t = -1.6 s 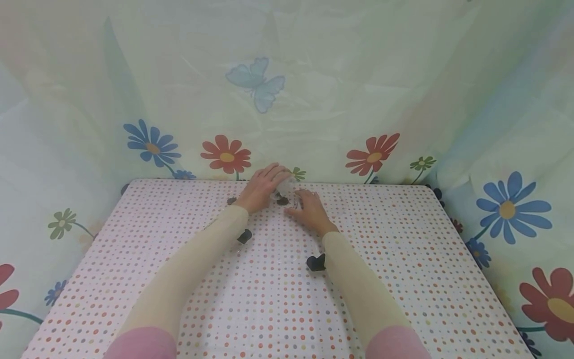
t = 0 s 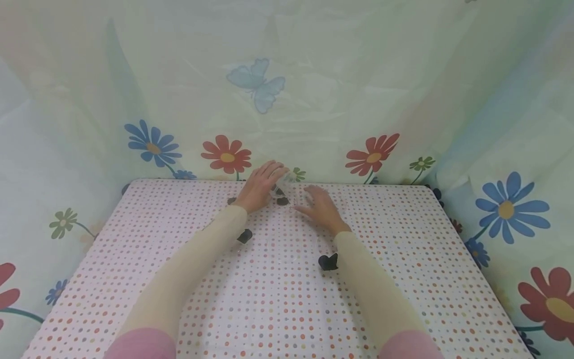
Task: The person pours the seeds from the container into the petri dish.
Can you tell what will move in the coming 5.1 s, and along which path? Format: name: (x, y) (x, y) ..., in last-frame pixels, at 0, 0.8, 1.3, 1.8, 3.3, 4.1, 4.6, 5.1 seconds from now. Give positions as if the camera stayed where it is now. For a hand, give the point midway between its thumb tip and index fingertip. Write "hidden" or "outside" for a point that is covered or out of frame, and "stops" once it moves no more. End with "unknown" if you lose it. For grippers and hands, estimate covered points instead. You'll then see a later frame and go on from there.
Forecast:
clear plastic seed container: (282, 183) (285, 183) (290, 184) (295, 183) (307, 185) (310, 186) stops
left hand: (292, 180) (297, 181) (303, 180) (309, 179) (322, 181) unknown
right hand: (312, 197) (326, 197) (333, 198) (341, 199) (350, 204) (349, 205) unknown

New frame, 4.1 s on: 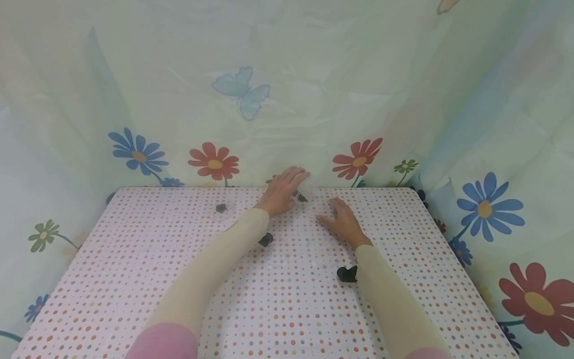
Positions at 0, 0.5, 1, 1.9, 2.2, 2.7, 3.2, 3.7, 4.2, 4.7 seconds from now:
clear plastic seed container: (298, 190) (300, 190) (302, 190) (307, 193) (308, 193) (309, 193) (312, 194) stops

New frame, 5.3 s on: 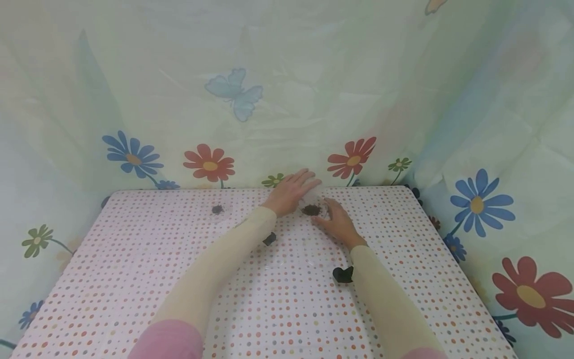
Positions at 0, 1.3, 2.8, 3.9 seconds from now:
clear plastic seed container: (308, 192) (297, 193) (274, 195) (249, 196)
left hand: (321, 188) (305, 189) (283, 193) (258, 193)

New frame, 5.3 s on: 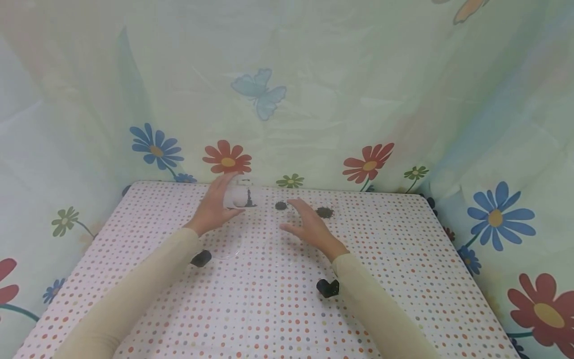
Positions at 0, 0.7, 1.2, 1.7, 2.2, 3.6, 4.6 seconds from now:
clear plastic seed container: (242, 193) (231, 192) (223, 194) (211, 196) (201, 199) (187, 204) (184, 207)
left hand: (254, 191) (244, 190) (233, 191) (221, 192) (213, 194) (194, 203) (189, 205)
right hand: (296, 212) (290, 213) (285, 215) (280, 216) (276, 216) (264, 212) (262, 209)

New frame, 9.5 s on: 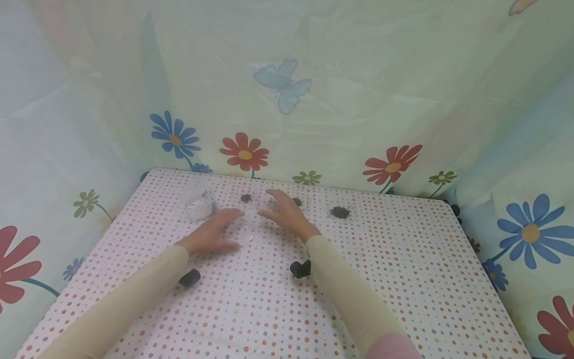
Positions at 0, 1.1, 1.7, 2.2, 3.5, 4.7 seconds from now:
left hand: (255, 229) (256, 214) (256, 209) (258, 203) (260, 192) (262, 192)

